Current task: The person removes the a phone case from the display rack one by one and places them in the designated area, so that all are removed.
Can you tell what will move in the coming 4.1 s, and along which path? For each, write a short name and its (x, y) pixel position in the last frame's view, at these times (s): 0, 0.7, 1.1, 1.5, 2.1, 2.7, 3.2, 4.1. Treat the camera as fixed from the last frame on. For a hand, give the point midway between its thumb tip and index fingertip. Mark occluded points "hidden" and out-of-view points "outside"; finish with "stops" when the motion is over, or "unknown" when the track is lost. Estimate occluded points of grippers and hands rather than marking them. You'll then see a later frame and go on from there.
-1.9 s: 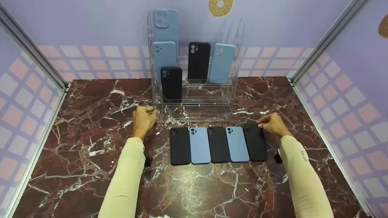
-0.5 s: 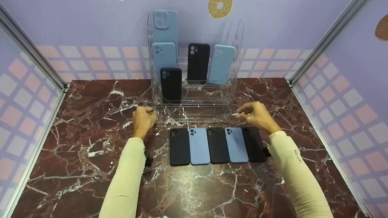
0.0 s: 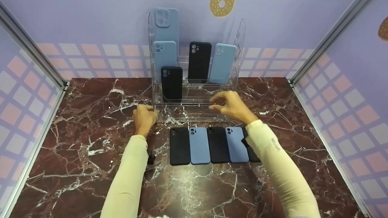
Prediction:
black phone case: (172, 83) (172, 83) (172, 83) (172, 86) (172, 88) (180, 94) (227, 111) (274, 128)
right hand: (208, 103) (183, 80) (177, 73) (177, 72) (179, 76) (192, 82) (239, 97) (279, 111)

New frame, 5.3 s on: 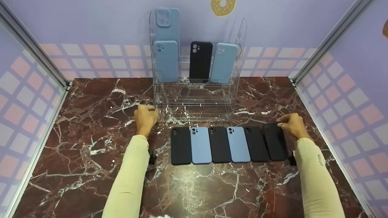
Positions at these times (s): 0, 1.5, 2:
right hand: (276, 120) (262, 89) (237, 60)

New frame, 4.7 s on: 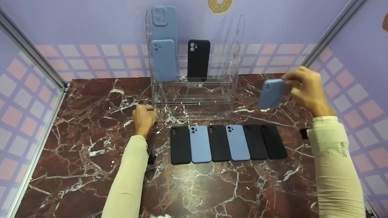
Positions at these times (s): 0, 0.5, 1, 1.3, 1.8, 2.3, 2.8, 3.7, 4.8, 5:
light blue phone case: (272, 94) (294, 120) (296, 137) (293, 139) stops
left hand: (155, 106) (155, 107) (155, 106) (155, 106) (154, 106) (154, 106) (155, 106) (155, 107) (141, 83) (152, 69)
right hand: (284, 80) (300, 105) (297, 117) (292, 118) (290, 119) (288, 120) (274, 110) (230, 106) stops

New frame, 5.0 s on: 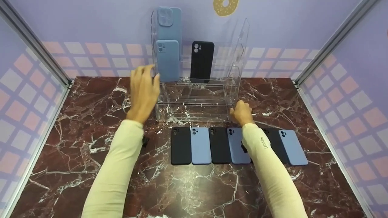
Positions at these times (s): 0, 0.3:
left hand: (155, 69) (178, 53)

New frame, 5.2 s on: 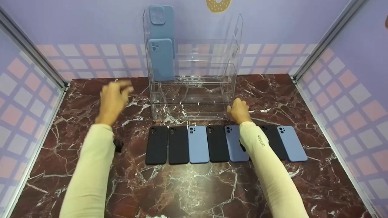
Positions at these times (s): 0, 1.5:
left hand: (132, 84) (155, 44)

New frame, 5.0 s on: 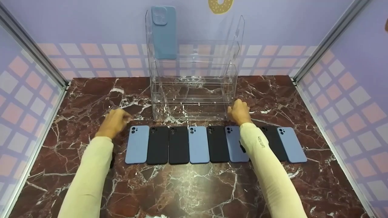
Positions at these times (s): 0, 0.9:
left hand: (128, 116) (147, 4)

